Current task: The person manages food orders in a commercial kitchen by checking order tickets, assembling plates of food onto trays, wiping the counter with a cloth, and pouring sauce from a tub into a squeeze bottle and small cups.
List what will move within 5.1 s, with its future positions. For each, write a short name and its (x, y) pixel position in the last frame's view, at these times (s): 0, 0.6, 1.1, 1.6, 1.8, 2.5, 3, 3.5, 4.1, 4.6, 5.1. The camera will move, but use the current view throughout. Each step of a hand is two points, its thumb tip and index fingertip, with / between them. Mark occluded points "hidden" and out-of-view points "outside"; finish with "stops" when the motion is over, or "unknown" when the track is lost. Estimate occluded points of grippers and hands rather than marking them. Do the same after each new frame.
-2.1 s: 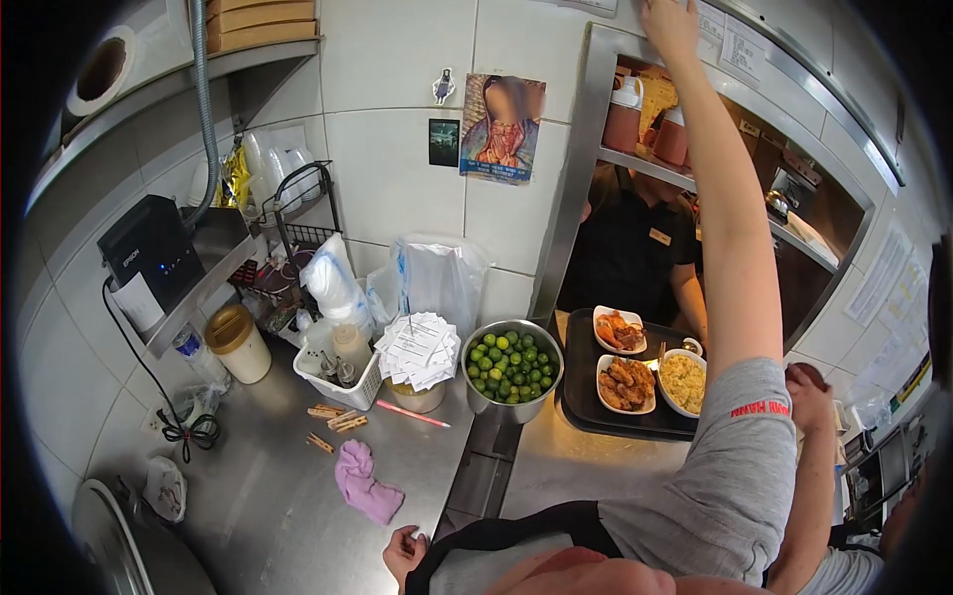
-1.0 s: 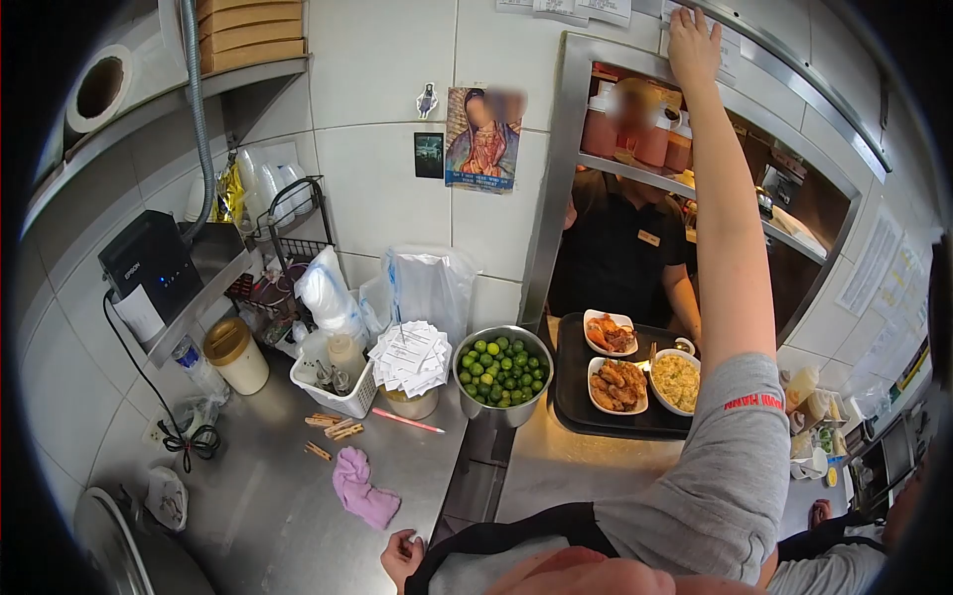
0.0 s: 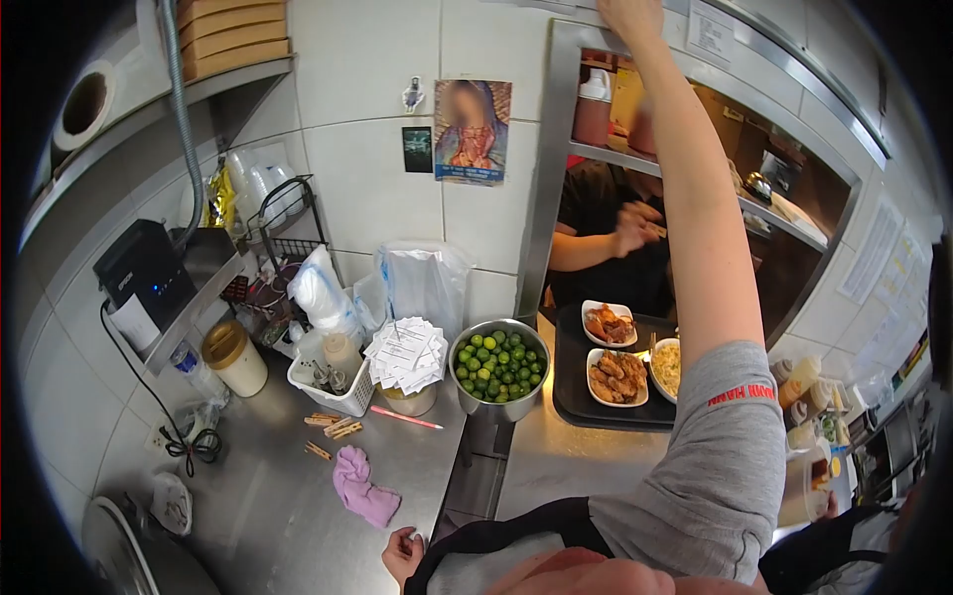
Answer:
pink cloth: (362, 488) (362, 488) (362, 488) (362, 488) (362, 488) (362, 488) (362, 488) (362, 488) (498, 511) (693, 485) (730, 538)
small cup of yellow-orange sauce: hidden hidden (740, 467) (740, 467) (740, 467) (740, 465) (725, 437) (646, 323) stops
right hand: outside (680, 18)/(677, 13) unknown

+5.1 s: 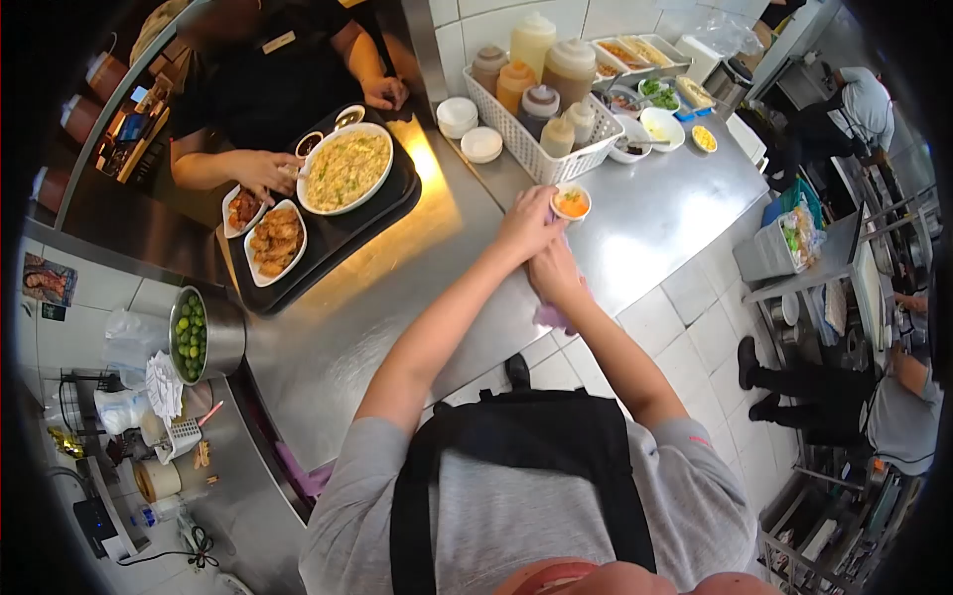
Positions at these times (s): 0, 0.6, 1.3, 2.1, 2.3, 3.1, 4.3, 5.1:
pink cloth: (552, 312) (620, 269) (318, 465) (259, 497) stops
empty white sauce cup: (481, 143) (481, 143) (481, 143) (481, 143) (481, 143) hidden (472, 145) (425, 230)
brown sauce squeeze bottle: (490, 68) (490, 68) (490, 68) (490, 68) (490, 68) (490, 68) (490, 68) (477, 48)
wooden clothespin: (211, 479) (211, 479) (211, 479) (216, 454) (192, 473) (192, 473) hidden hidden
left hand: (561, 222)/(555, 191) (498, 261)/(476, 229) (273, 476)/(282, 456) (211, 463)/(198, 469) (210, 452)/(199, 464) (222, 510)/(214, 517) (341, 355)/(314, 336) (442, 247)/(388, 209)
right hand: (535, 257)/(528, 232) (610, 221)/(600, 202) (335, 367)/(313, 341) (228, 461)/(212, 450) (227, 463)/(203, 456) unknown

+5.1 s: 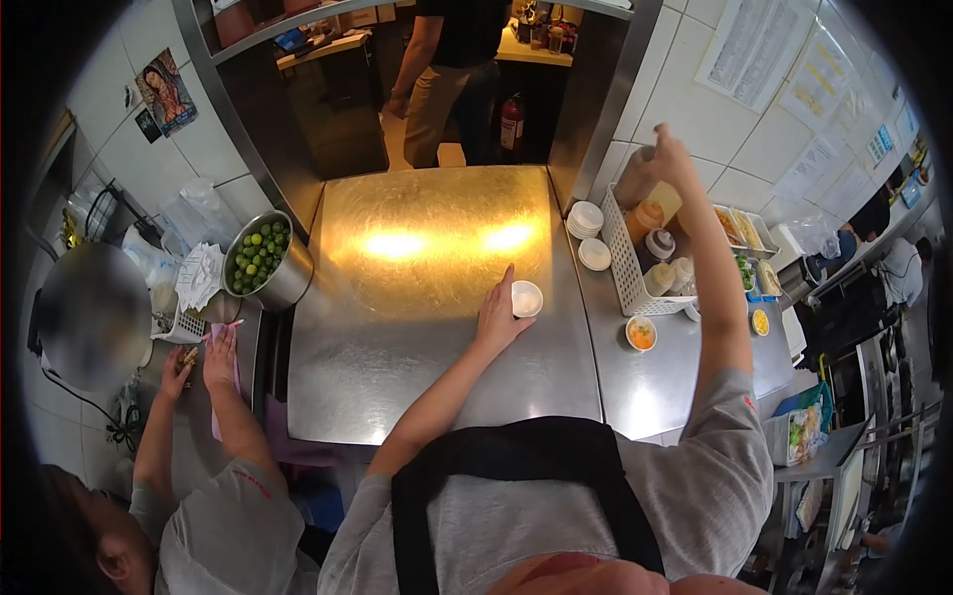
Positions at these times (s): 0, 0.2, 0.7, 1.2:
empty white sauce cup: (524, 299) (501, 297) (414, 312) (422, 298)
brown sauce squeeze bottle: (637, 177) (617, 175) (512, 261) (483, 235)
left hand: (530, 320)/(507, 265) (516, 316)/(481, 260) (441, 325)/(386, 270) (448, 313)/(398, 252)
right hand: (645, 167)/(657, 135) (632, 167)/(649, 116) (497, 278)/(516, 227) (483, 244)/(446, 239)

